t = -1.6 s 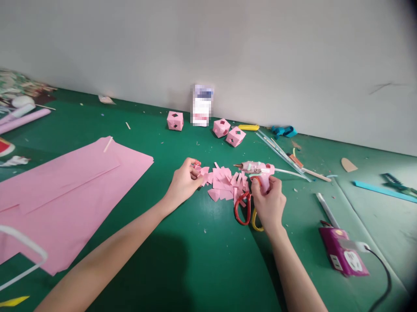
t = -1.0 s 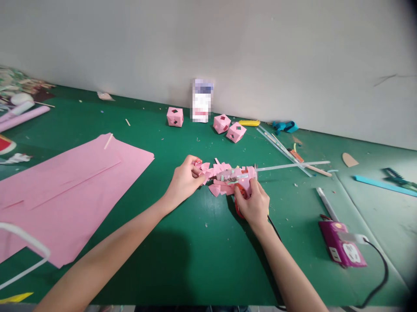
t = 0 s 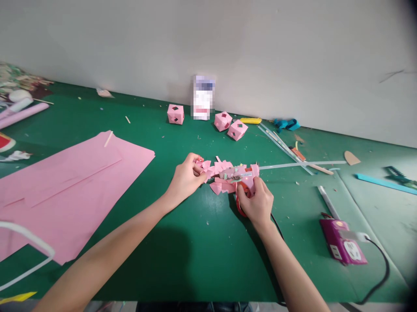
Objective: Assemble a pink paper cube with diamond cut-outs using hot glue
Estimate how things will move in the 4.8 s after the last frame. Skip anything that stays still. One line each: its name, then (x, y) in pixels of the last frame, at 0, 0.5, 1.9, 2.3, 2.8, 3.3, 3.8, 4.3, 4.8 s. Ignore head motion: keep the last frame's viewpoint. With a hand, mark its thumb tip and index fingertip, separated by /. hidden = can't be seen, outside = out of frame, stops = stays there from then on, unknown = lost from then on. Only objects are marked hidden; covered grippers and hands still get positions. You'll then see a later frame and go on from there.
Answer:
pink hot glue gun: (244, 174) (243, 174) (252, 169) (256, 170) stops
small folded pink paper piece: (208, 172) (209, 172) (211, 175) (221, 186) (221, 187) (220, 187) (224, 188) stops
left hand: (207, 174)/(202, 164) (209, 173)/(203, 163) (214, 178)/(209, 164) (221, 184)/(215, 168) (221, 183)/(214, 168) (220, 184)/(215, 168) (221, 190)/(219, 171) (221, 187)/(217, 169) (221, 188)/(219, 172)
right hand: (240, 183)/(246, 188) (240, 183)/(246, 188) (252, 172)/(260, 173) (227, 185)/(224, 187) (221, 190)/(222, 187) (219, 193)/(220, 191) (221, 190)/(228, 200) (223, 188)/(222, 197) (224, 189)/(227, 201)

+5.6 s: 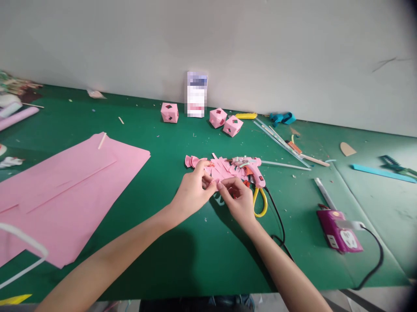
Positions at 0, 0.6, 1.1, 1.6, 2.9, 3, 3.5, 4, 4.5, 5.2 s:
pink hot glue gun: (251, 166) (251, 166) (251, 166) (251, 166) (251, 165) (250, 164) (253, 162) (242, 167) stops
small folded pink paper piece: (217, 183) (218, 185) (215, 184) (215, 185) (207, 172) stops
left hand: (215, 181)/(214, 167) (218, 181)/(212, 167) (216, 179)/(209, 165) (216, 180)/(210, 166) (206, 173)/(202, 162) (204, 171)/(201, 160) stops
right hand: (218, 184)/(219, 187) (220, 183)/(219, 188) (216, 185)/(217, 186) (217, 184)/(218, 189) (246, 170)/(261, 165) (245, 170)/(262, 168) (244, 173)/(255, 173) (238, 179)/(250, 175) stops

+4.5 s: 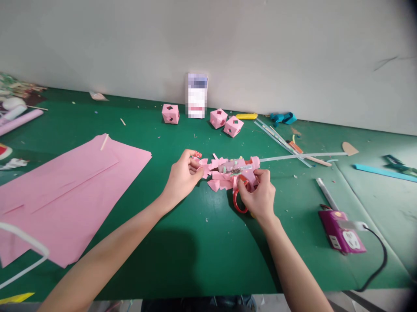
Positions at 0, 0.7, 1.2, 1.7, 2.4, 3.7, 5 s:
small folded pink paper piece: (205, 171) (206, 171) (206, 171) (207, 171) (213, 179) (219, 187) (217, 184)
left hand: (204, 169)/(200, 159) (207, 169)/(201, 159) (206, 168)/(201, 158) (206, 170)/(202, 159) (214, 175)/(209, 164) (217, 185)/(216, 171) (217, 181)/(215, 167)
right hand: (239, 178)/(251, 175) (238, 179)/(250, 176) (238, 179)/(251, 176) (241, 174)/(254, 171) (224, 179)/(223, 181) (217, 185)/(221, 194) (219, 185)/(221, 192)

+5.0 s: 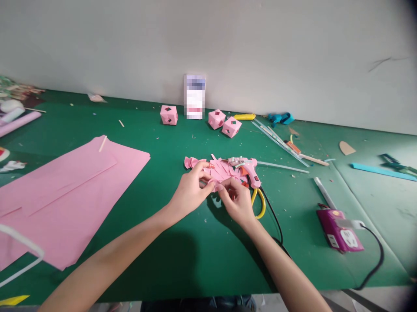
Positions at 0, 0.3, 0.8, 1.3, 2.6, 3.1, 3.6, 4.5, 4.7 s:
small folded pink paper piece: (216, 185) (218, 186) (216, 188) (216, 192) (209, 178) (204, 171) stops
left hand: (215, 182)/(214, 167) (217, 183)/(214, 168) (216, 185)/(215, 171) (217, 190)/(215, 177) (210, 178)/(206, 167) (204, 171)/(198, 162) stops
right hand: (217, 185)/(219, 192) (221, 183)/(221, 189) (219, 186)/(221, 190) (219, 189)/(220, 196) (240, 173)/(252, 172) (239, 175)/(248, 172) stops

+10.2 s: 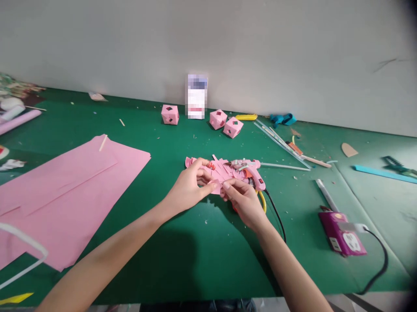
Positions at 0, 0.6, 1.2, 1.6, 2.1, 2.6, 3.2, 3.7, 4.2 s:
small folded pink paper piece: (218, 186) (217, 189) (218, 189) (220, 189) (220, 191) (213, 195) (210, 192) (211, 194) (207, 201)
left hand: (217, 185)/(213, 169) (217, 186)/(215, 170) (218, 187)/(214, 169) (220, 188)/(217, 173) (221, 188)/(220, 175) (216, 189)/(212, 183) (215, 198)/(209, 182) (210, 191)/(202, 181) (210, 197)/(207, 187)
right hand: (224, 183)/(222, 190) (218, 190)/(218, 193) (218, 189)/(221, 195) (221, 189)/(223, 196) (218, 191)/(221, 198) (221, 195)/(210, 190) (216, 194)/(215, 197) (216, 190)/(214, 199) (209, 199)/(213, 205)

